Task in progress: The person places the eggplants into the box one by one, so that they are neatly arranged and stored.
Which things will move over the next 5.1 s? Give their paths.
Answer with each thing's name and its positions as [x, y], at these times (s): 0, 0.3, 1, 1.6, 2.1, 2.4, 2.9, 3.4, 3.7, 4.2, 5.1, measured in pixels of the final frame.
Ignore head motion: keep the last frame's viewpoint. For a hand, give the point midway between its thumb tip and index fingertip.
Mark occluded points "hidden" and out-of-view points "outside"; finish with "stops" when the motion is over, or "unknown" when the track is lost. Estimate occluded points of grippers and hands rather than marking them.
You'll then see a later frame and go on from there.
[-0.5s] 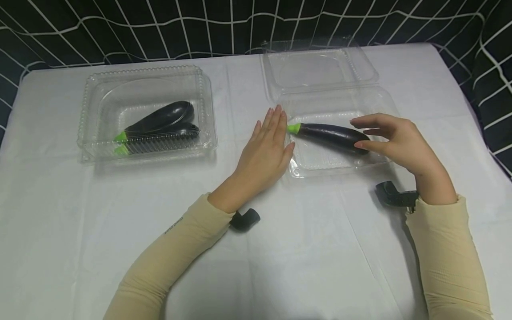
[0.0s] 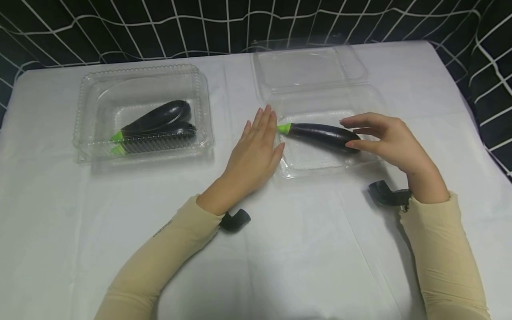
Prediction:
right hand: [347, 136] [343, 137] [374, 111] [385, 88] [372, 81] [366, 81] [361, 83] [358, 83] [359, 83] [359, 81] [365, 77]

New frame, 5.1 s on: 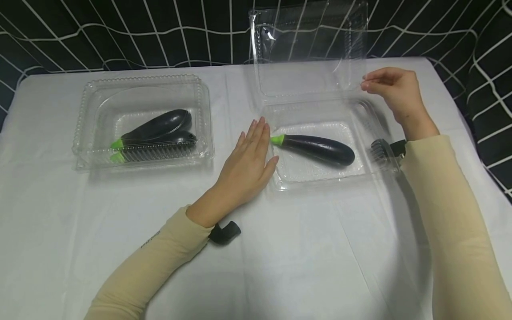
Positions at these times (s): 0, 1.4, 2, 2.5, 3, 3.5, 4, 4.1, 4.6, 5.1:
right hand: [365, 90] [374, 92] [378, 97] [376, 101] [374, 109] [385, 123] [396, 167] [394, 168] [390, 171] [389, 172]

